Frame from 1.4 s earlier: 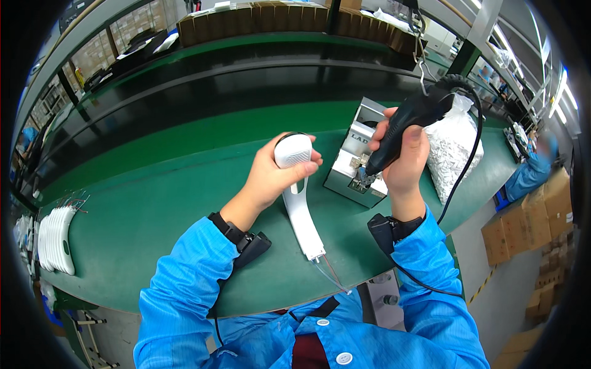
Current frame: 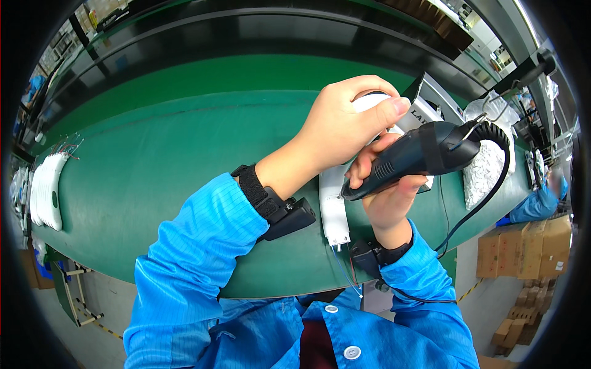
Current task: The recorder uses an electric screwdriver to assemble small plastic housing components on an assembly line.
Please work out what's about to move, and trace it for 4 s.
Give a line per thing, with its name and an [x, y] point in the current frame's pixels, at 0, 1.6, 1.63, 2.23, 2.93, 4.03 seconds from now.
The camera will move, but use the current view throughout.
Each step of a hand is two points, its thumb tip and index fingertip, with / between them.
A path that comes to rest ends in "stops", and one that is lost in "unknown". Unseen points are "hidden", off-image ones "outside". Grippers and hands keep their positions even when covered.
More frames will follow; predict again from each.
black electric screwdriver: [413, 155] [421, 158] [421, 157] [400, 157] [450, 160] [394, 136]
white curved plastic housing with wires: [332, 180] [327, 178] [326, 179] [322, 186] [256, 112] [358, 36]
left hand: [402, 105]/[395, 107] [402, 103]/[393, 104] [401, 102]/[393, 104] [401, 104]/[392, 108] [252, 44]/[240, 48] [322, 140]/[318, 139]
right hand: [433, 189]/[373, 142] [453, 192]/[380, 135] [453, 192]/[379, 135] [423, 190]/[360, 138] [477, 182]/[440, 130] [396, 153]/[358, 125]

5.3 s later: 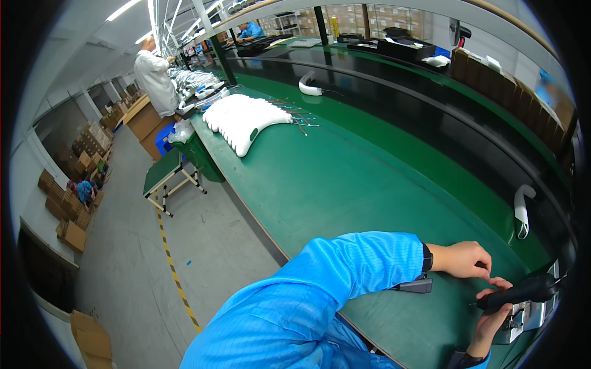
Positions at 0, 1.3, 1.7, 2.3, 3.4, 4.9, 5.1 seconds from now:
black electric screwdriver: [517, 293] [517, 292] [517, 294] [516, 292] [518, 298] [540, 295] [532, 283]
white curved plastic housing with wires: [306, 87] [306, 87] [306, 87] [306, 87] [410, 110] [443, 325] [443, 331]
right hand: [512, 307]/[499, 282] [510, 307]/[497, 282] [510, 308]/[497, 282] [510, 307]/[497, 282] [505, 313]/[495, 286] [523, 304]/[529, 283] [510, 301]/[519, 282]

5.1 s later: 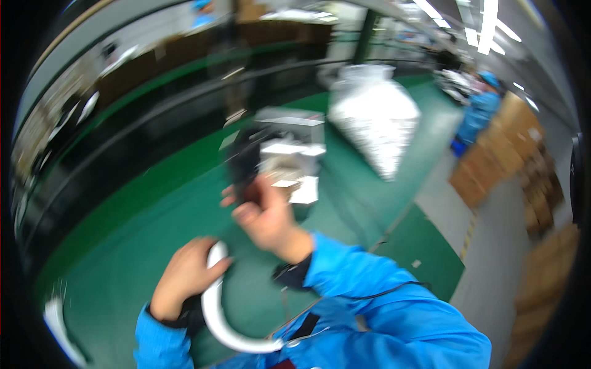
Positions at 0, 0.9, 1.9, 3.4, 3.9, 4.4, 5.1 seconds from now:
black electric screwdriver: [246, 164] [256, 165] [305, 125] [214, 196] [280, 159] [295, 130] [207, 207]
white curved plastic housing with wires: [214, 315] [262, 227] [131, 260] [156, 256] [162, 257] [168, 254] [185, 251]
left hand: [226, 262]/[218, 242] [175, 181]/[180, 171] [180, 173]/[197, 172] [181, 167]/[197, 171] [180, 169]/[197, 170] [181, 171]/[197, 171] [187, 165]/[203, 168]
right hand: [236, 212]/[238, 180] [251, 188]/[240, 166] [319, 122]/[291, 117] [216, 219]/[197, 200] [293, 178]/[256, 145] [303, 129]/[281, 128] [217, 230]/[192, 204]

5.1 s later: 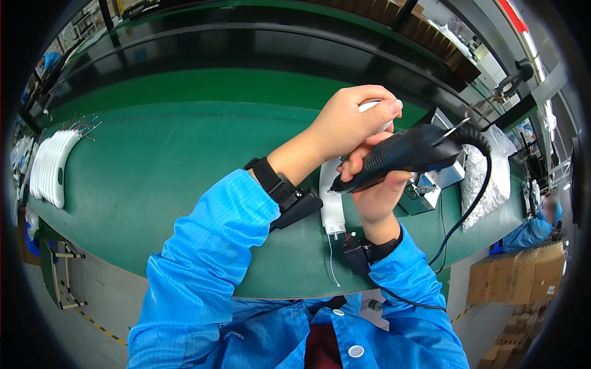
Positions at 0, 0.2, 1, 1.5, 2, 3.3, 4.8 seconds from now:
black electric screwdriver: [399, 155] [389, 149] [401, 162] [425, 156] [403, 150] [396, 144] [398, 144]
white curved plastic housing with wires: [330, 175] [324, 169] [207, 258] [253, 39] [360, 56] stops
left hand: [397, 106]/[394, 117] [394, 100]/[391, 111] [380, 108]/[372, 102] [253, 57]/[237, 46] [347, 154]/[346, 150] [343, 146]/[341, 148] [345, 155]/[345, 157]
right hand: [413, 182]/[364, 138] [397, 171]/[357, 133] [429, 175]/[391, 130] [446, 166]/[418, 132] [413, 161]/[387, 123] [396, 157]/[364, 142] [397, 159]/[364, 144]

